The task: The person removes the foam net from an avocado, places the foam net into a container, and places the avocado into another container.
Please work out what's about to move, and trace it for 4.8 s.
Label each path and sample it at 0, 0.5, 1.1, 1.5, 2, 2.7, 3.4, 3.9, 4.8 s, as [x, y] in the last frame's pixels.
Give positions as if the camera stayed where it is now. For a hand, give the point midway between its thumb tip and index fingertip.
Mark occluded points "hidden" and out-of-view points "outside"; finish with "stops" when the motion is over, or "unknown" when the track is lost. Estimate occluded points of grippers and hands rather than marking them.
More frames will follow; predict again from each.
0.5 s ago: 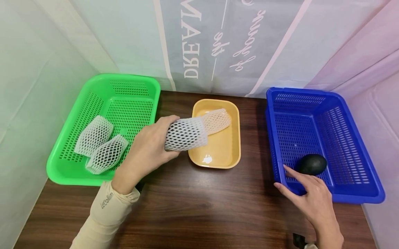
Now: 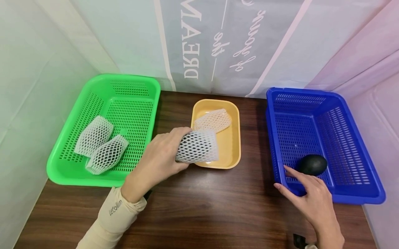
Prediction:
dark green avocado: [191, 147] [199, 158] [205, 175] [210, 187] [210, 189] [210, 189] [209, 186] [211, 186] [218, 189]
white foam net: [197, 147] [205, 158] [210, 176] [215, 188] stops
left hand: [192, 149] [200, 159] [207, 176] [211, 188] [212, 189] [212, 190] [208, 188] stops
right hand: [285, 178] [282, 178] [281, 180] [278, 182] [266, 186] [247, 189] [244, 188] [236, 189] [229, 191]

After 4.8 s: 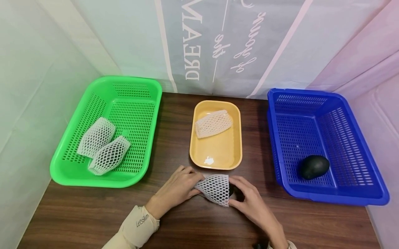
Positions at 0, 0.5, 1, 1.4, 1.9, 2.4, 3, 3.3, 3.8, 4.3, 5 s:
dark green avocado: [219, 190] [220, 189] [222, 189] [224, 188] [230, 188] [237, 186] [247, 179] [252, 177] [264, 171] [285, 163] [301, 160]
white foam net: [214, 189] [214, 189] [215, 188] [216, 187] [217, 187] [216, 184] [213, 176] [213, 171] [213, 162] [213, 152] [215, 144]
left hand: [207, 189] [206, 189] [205, 188] [206, 187] [206, 186] [203, 183] [200, 174] [200, 170] [200, 162] [202, 154] [205, 146]
right hand: [230, 192] [230, 191] [227, 190] [230, 190] [233, 190] [241, 188] [254, 183] [260, 181] [273, 176] [293, 167] [308, 162]

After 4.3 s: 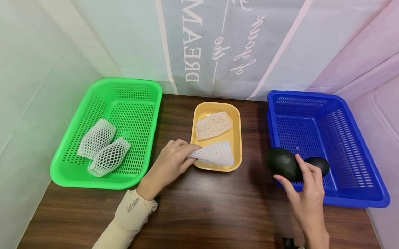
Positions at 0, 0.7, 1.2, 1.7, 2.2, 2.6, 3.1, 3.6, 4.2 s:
dark green avocado: [285, 165] [300, 162] [299, 163] [298, 163] [296, 163] [295, 164] [294, 166] stops
white foam net: [213, 154] [215, 145] [219, 140] [224, 136] [223, 135] [222, 132] [222, 131] [222, 133] [222, 134]
left hand: [202, 156] [205, 148] [210, 143] [216, 139] [215, 135] [214, 132] [215, 133] [215, 137] [215, 139]
right hand: [292, 169] [308, 163] [307, 162] [307, 161] [307, 162] [306, 162] [304, 164] [303, 166] [302, 167]

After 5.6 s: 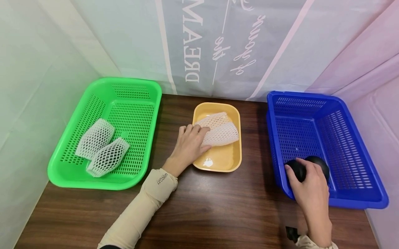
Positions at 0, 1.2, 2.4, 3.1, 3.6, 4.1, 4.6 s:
left hand: [213, 138] [204, 138] [170, 133] [147, 126] [135, 121] [122, 128] [106, 123]
right hand: [298, 163] [282, 171] [282, 171] unknown

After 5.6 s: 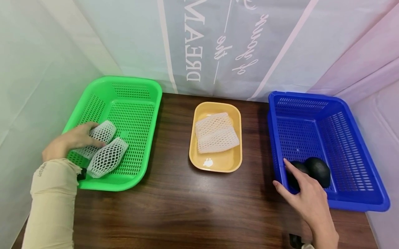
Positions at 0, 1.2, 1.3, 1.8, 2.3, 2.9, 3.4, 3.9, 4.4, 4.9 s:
dark green avocado: [97, 138] [100, 139] [100, 139] [102, 136] [104, 126] [112, 121] [128, 125] [149, 139] [165, 152] [176, 167]
white foam net: [99, 136] [103, 137] [104, 137] [105, 134] [107, 125] [116, 119] [133, 123] [156, 138] [172, 152] [183, 167]
left hand: [101, 134] [103, 134] [104, 135] [104, 135] [107, 128] [115, 123] [133, 128] [153, 142] [170, 157] [181, 172]

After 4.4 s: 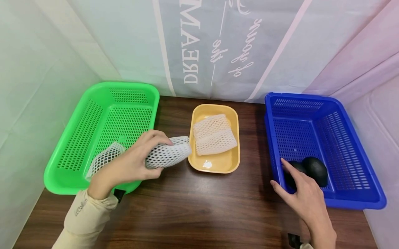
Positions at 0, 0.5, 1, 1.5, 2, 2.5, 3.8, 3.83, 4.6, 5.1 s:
dark green avocado: [163, 154] [174, 168] [189, 182] [198, 187] [205, 191] [207, 191] [208, 188] [208, 188] [212, 190] [214, 189]
white foam net: [168, 153] [179, 167] [194, 182] [203, 187] [210, 191] [211, 191] [207, 189] stops
left hand: [168, 159] [179, 174] [192, 190] [201, 193] [208, 198] [210, 196] [203, 189] stops
right hand: [281, 172] [280, 173] [279, 174] [277, 174] [269, 176] [246, 184] [225, 191] [225, 192] [219, 191] [217, 191]

